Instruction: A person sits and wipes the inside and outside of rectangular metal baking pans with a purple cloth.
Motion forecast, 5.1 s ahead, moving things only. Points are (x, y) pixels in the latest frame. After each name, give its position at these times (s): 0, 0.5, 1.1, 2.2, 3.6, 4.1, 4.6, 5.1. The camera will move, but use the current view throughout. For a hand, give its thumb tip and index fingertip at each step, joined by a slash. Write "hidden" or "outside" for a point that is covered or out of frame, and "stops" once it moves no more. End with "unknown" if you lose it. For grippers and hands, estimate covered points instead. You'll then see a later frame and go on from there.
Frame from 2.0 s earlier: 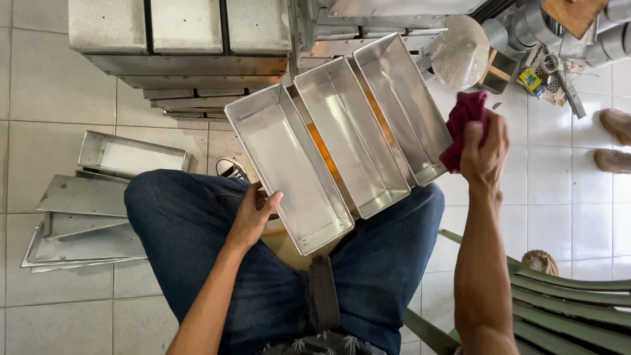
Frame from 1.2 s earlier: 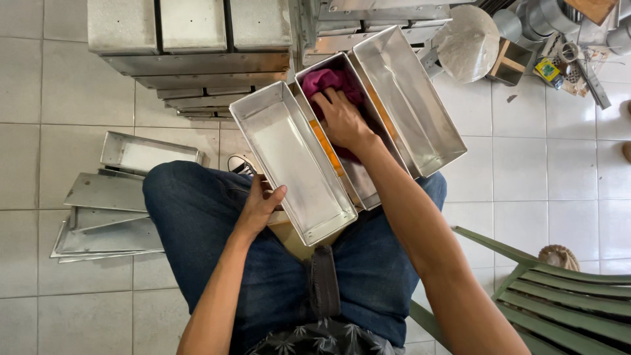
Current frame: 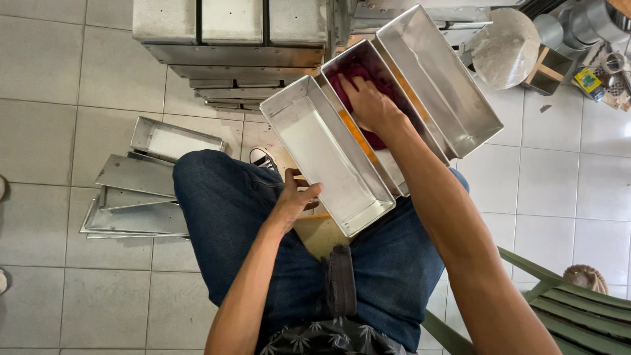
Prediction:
purple cloth: (363, 97) (368, 102) (389, 141) (397, 133) (360, 82) (370, 72) (361, 93) (368, 88)
left hand: (324, 185)/(306, 173) (322, 183)/(305, 173) (322, 183)/(303, 174) (326, 177)/(293, 151) (315, 188)/(290, 161) (319, 193)/(290, 162) (320, 181)/(292, 155) (320, 184)/(292, 153)
right hand: (353, 112)/(340, 87) (361, 124)/(349, 96) (396, 158)/(370, 142) (401, 159)/(387, 139) (355, 106)/(353, 81) (362, 103)/(361, 70) (367, 116)/(353, 109) (371, 122)/(352, 100)

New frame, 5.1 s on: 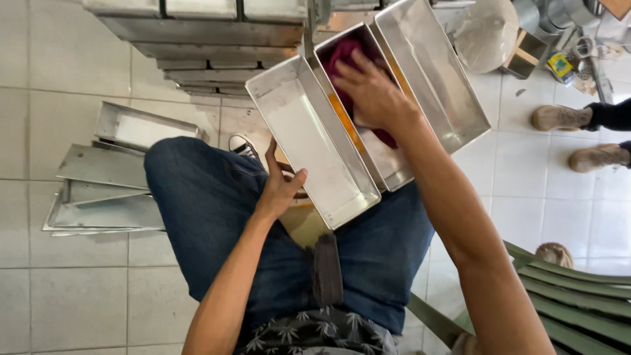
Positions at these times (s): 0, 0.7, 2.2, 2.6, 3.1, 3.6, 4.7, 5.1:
purple cloth: (353, 71) (390, 160) (292, 121) (296, 118) (300, 127) (317, 164) (331, 179) (336, 206)
left hand: (304, 172)/(275, 140) (308, 173)/(267, 147) (311, 176)/(276, 144) (314, 180)/(277, 146) (316, 184)/(279, 148) (308, 174)/(273, 143) (310, 171)/(277, 146) (307, 177)/(276, 151)
right hand: (356, 107)/(337, 83) (388, 166)/(371, 141) (293, 138)/(274, 109) (291, 139)/(284, 100) (296, 133)/(286, 117) (329, 183)/(312, 172) (335, 187)/(336, 177) (315, 219)/(351, 213)

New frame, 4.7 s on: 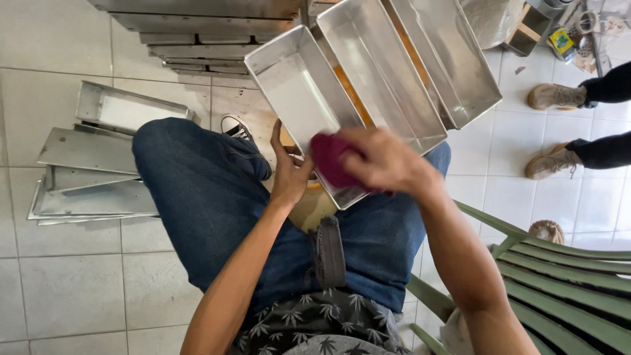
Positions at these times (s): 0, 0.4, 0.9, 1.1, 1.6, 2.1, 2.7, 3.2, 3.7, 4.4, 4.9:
purple cloth: (335, 160) (341, 188) (411, 60) (418, 54) (402, 35) (257, 73) (276, 60) outside (280, 65) (275, 81) (277, 81)
left hand: (311, 151)/(275, 124) (307, 157)/(273, 130) (317, 156)/(280, 125) (315, 156)/(279, 126) (315, 159)/(278, 128) (313, 162)/(277, 128) (316, 164)/(279, 131) (316, 165)/(278, 131) (310, 166)/(275, 135) (310, 162)/(276, 130) (311, 160)/(275, 129)
right hand: (340, 168)/(340, 157) (319, 202)/(355, 195) (411, 81)/(436, 40) (399, 78)/(433, 56) (396, 44)/(401, 7) (268, 58)/(265, 46) (284, 95)/(255, 32) (321, 10)/outside (283, 94)/(277, 75) (285, 117)/(282, 108) (293, 117)/(288, 94)

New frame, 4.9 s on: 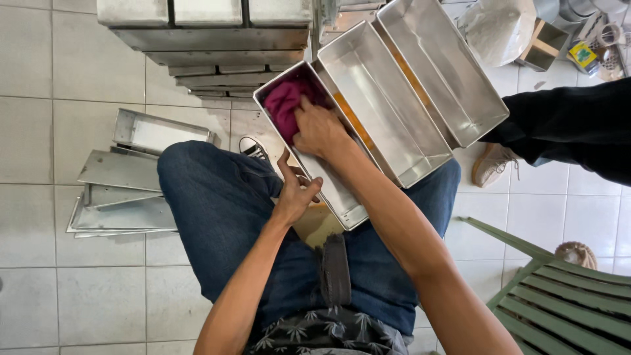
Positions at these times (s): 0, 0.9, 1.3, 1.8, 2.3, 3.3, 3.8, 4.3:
three-section metal baking pan: (385, 106) (386, 104) (381, 102) (385, 101) (383, 91) (391, 90) (388, 87) (391, 91)
purple cloth: (287, 105) (296, 105) (293, 118) (296, 105) (291, 109) (298, 118) (331, 140) (305, 106)
left hand: (318, 177)/(285, 149) (321, 178)/(289, 149) (308, 157)/(282, 142) (285, 114)/(267, 98) (284, 118)/(266, 105) (290, 119)/(273, 106) stops
right hand: (301, 138)/(298, 116) (310, 138)/(303, 115) (313, 151)/(299, 124) (313, 139)/(307, 113) (308, 138)/(306, 121) (315, 146)/(304, 131) (346, 178)/(333, 140) (305, 129)/(295, 101)

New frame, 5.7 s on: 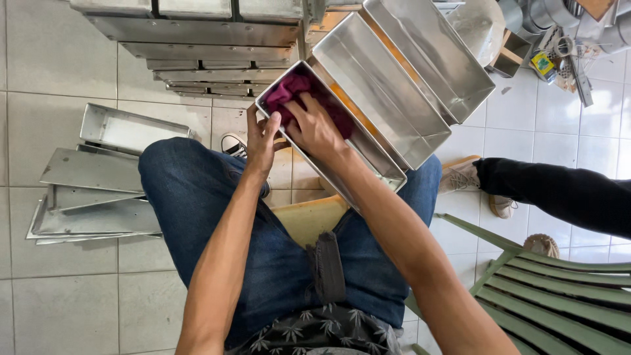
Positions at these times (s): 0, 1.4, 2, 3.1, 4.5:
three-section metal baking pan: (381, 92) (383, 91) (377, 94) (378, 87) (337, 98)
purple cloth: (301, 101) (352, 187) (337, 89) (379, 166) (363, 163)
left hand: (276, 111)/(263, 98) (281, 113)/(265, 96) (279, 115)/(266, 102) (274, 108)/(262, 99) (326, 157)/(305, 152)
right hand: (291, 121)/(283, 105) (333, 175)/(352, 180) (329, 133)/(322, 121) (355, 223)/(362, 192) (340, 189)/(351, 172)

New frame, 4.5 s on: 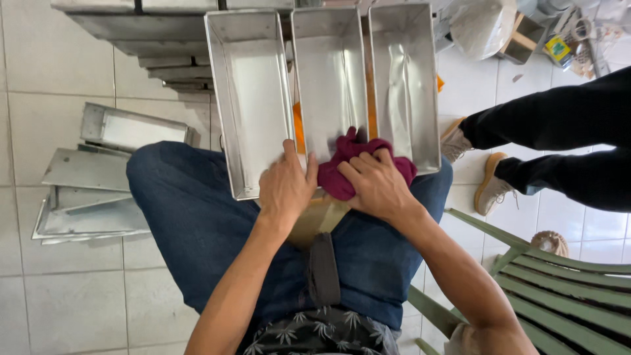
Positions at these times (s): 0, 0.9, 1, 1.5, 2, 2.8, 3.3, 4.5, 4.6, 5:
three-section metal baking pan: (328, 97) (340, 82) (341, 88) (337, 86) (339, 90) (340, 84) (341, 92) (335, 90) (335, 97) (343, 92)
purple cloth: (357, 164) (374, 135) (373, 140) (349, 80) (349, 161) (326, 141) (335, 46) (346, 7) (350, 14) (362, 36)
left hand: (317, 159)/(297, 153) (293, 176)/(288, 182) (290, 176)/(287, 183) (302, 176)/(291, 180) (291, 177)/(289, 184) (295, 178)/(289, 183) (276, 180)/(290, 184) (298, 182)/(293, 187) (296, 183)/(294, 186) (304, 180)/(298, 180)
right hand: (333, 191)/(345, 174) (329, 166)/(327, 163) (328, 164)/(324, 162) (327, 111)/(314, 86) (328, 139)/(317, 149) (304, 144)/(330, 160) (333, 78)/(328, 49) (385, 4)/outside unknown

